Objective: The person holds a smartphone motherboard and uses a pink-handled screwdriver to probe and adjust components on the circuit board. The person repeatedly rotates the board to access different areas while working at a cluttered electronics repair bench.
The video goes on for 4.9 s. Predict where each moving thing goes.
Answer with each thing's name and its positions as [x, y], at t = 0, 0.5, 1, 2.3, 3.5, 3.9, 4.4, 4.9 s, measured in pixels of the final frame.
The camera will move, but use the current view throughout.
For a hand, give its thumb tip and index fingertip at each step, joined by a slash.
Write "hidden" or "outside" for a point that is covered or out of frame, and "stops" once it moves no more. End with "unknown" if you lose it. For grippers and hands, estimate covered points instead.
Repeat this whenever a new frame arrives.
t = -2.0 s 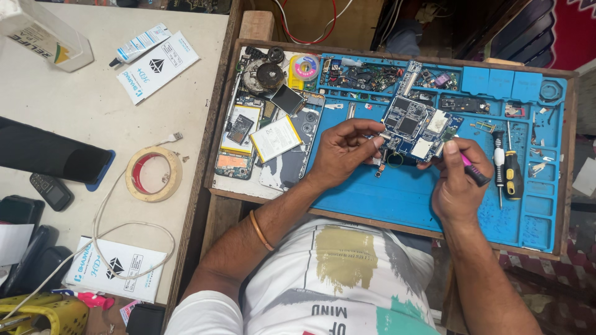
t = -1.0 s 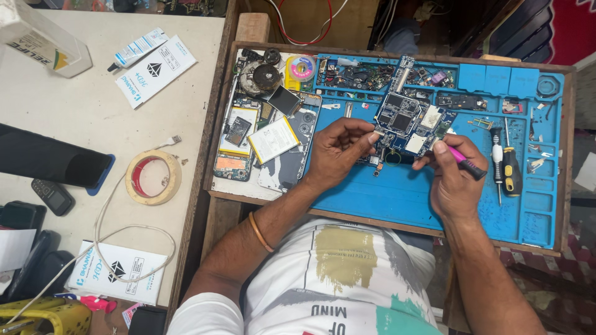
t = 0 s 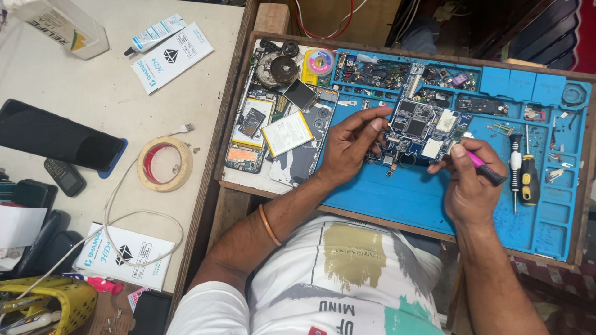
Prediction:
left hand: [377, 126]/[388, 110] [387, 134]/[389, 106] [389, 133]/[389, 107] [394, 144]/[395, 119] [396, 148]/[391, 101] [398, 148]/[398, 109] [400, 148]/[398, 112] [401, 152]/[401, 114]
right hand: [457, 148]/[451, 146] [461, 150]/[453, 141] [464, 152]/[453, 140] [458, 147]/[449, 140] [448, 149]/[437, 147] [451, 150]/[439, 147] [451, 149]/[440, 149] [451, 149]/[443, 152]

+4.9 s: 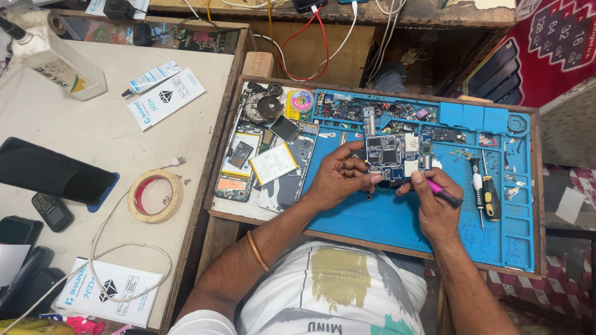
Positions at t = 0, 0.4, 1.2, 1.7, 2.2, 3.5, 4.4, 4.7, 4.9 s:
blue circuit board: [398, 155] [394, 152] [397, 155] [400, 153] [401, 155] [399, 155] [389, 162] stops
pink-handled screwdriver: [433, 186] [428, 186] [428, 187] [432, 187] [431, 186] [443, 175] [435, 182] stops
left hand: [374, 178]/[372, 146] [370, 170]/[368, 141] [373, 176]/[376, 157] [377, 189]/[380, 165] [376, 184]/[380, 166] [361, 157]/[367, 139] [356, 155]/[359, 143] [365, 165]/[357, 134] [366, 166]/[353, 126]
right hand: [416, 175]/[410, 178] [414, 178]/[408, 176] [409, 181]/[408, 176] [416, 180]/[410, 174] [416, 181]/[410, 175] [423, 172]/[430, 155] [410, 180]/[420, 172] [422, 176]/[428, 162] [421, 179]/[424, 165]

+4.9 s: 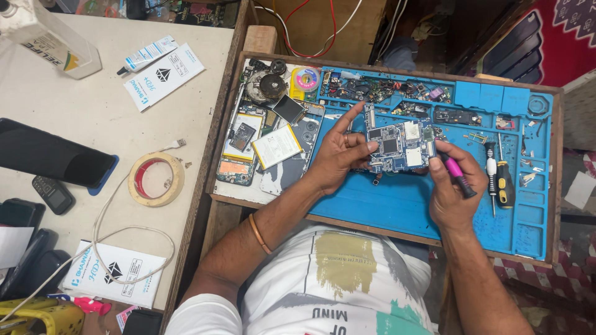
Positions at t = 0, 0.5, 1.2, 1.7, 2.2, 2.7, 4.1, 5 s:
pink-handled screwdriver: [452, 167] [443, 168] [449, 160] [450, 167] [444, 173] [446, 176] [441, 179] [450, 173]
left hand: [374, 147]/[361, 104] [377, 150]/[364, 101] [369, 140]/[359, 100] [361, 133]/[361, 114] [363, 131]/[362, 117] [364, 132]/[367, 123] [384, 170]/[375, 118] [385, 176]/[379, 121]
right hand: [433, 162]/[437, 147] [427, 170]/[438, 142] [431, 154]/[428, 141] [435, 164]/[434, 147] [421, 168]/[428, 156] [424, 168]/[430, 157] [418, 169]/[427, 160] [430, 175]/[437, 156]

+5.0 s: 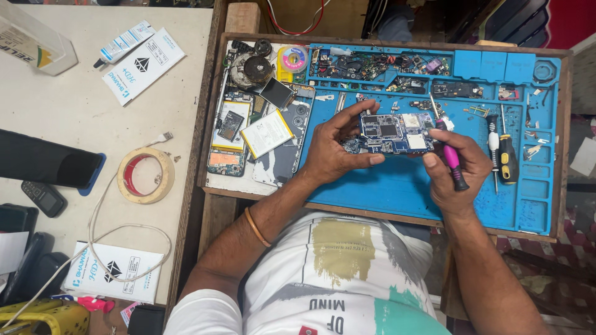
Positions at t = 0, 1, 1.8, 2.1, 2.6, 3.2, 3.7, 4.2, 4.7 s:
blue circuit board: [397, 133] [403, 126] [403, 126] [405, 128] [406, 139] [416, 132] [410, 133] stops
pink-handled screwdriver: [450, 154] [454, 151] [451, 147] [458, 144] [452, 133] [466, 114] [457, 123] [460, 118] [464, 116]
left hand: [381, 160]/[373, 101] [384, 161]/[378, 107] [383, 161]/[379, 112] [384, 162]/[381, 113] [380, 168]/[384, 120] [384, 166]/[386, 120] [379, 157]/[381, 120] stops
right hand: [429, 156]/[436, 136] [428, 152]/[441, 136] [414, 155]/[438, 132] [416, 154]/[451, 119] [413, 166]/[452, 103] [422, 154]/[451, 109] [413, 157]/[448, 109] [409, 161]/[445, 109] [411, 163]/[450, 108]

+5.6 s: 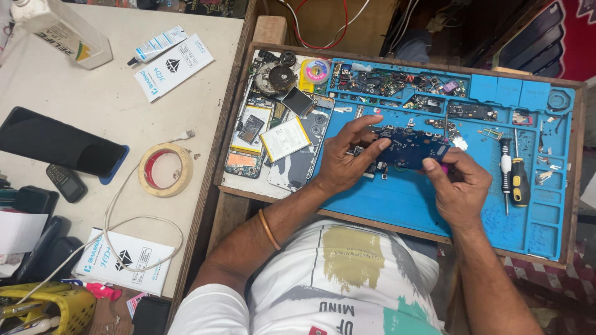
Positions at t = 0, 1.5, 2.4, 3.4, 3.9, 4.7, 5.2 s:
blue circuit board: [410, 149] [403, 172] [407, 162] [407, 154] [404, 148] [408, 148] [411, 144]
pink-handled screwdriver: [445, 167] [447, 169] [451, 165] [463, 161] [449, 166] stops
left hand: [385, 148]/[380, 118] [387, 153]/[390, 141] [393, 159]/[393, 136] [383, 148]/[394, 137] [394, 163]/[389, 141] [393, 171]/[389, 147] [390, 157]/[389, 144]
right hand: [428, 161]/[429, 158] [423, 167]/[436, 155] [425, 168]/[434, 158] [428, 167]/[438, 160] [419, 172]/[428, 158] [422, 178]/[432, 162] [414, 174]/[429, 163]

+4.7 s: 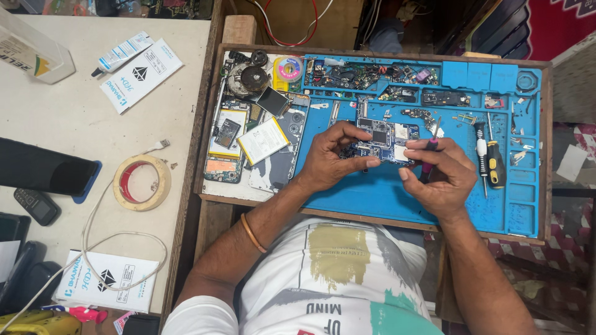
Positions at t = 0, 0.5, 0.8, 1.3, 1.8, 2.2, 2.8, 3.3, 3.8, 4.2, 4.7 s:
blue circuit board: [386, 140] [389, 136] [387, 134] [382, 131] [381, 140] [383, 140] [384, 141] [386, 146] [376, 150] [370, 158] [371, 158]
pink-handled screwdriver: [430, 153] [427, 154] [444, 147] [433, 139] [421, 138] [422, 141] [425, 140] [430, 139] [422, 137] [413, 143] [414, 143]
left hand: [373, 165]/[368, 140] [369, 150]/[367, 137] [364, 141]/[358, 120] [361, 138]/[348, 95] [364, 142]/[356, 102] [366, 144]/[361, 104] [368, 146]/[362, 104] [368, 150]/[365, 108] [359, 134]/[355, 112] [357, 132]/[350, 113] [353, 129]/[351, 116]
right hand: [402, 169]/[410, 153] [394, 166]/[407, 153] [414, 149]/[428, 135] [397, 159]/[422, 120] [381, 176]/[411, 119] [384, 174]/[409, 124] [378, 172]/[413, 123] [377, 173]/[410, 133] [372, 176]/[400, 134] [369, 182]/[391, 139] [370, 184]/[392, 140]

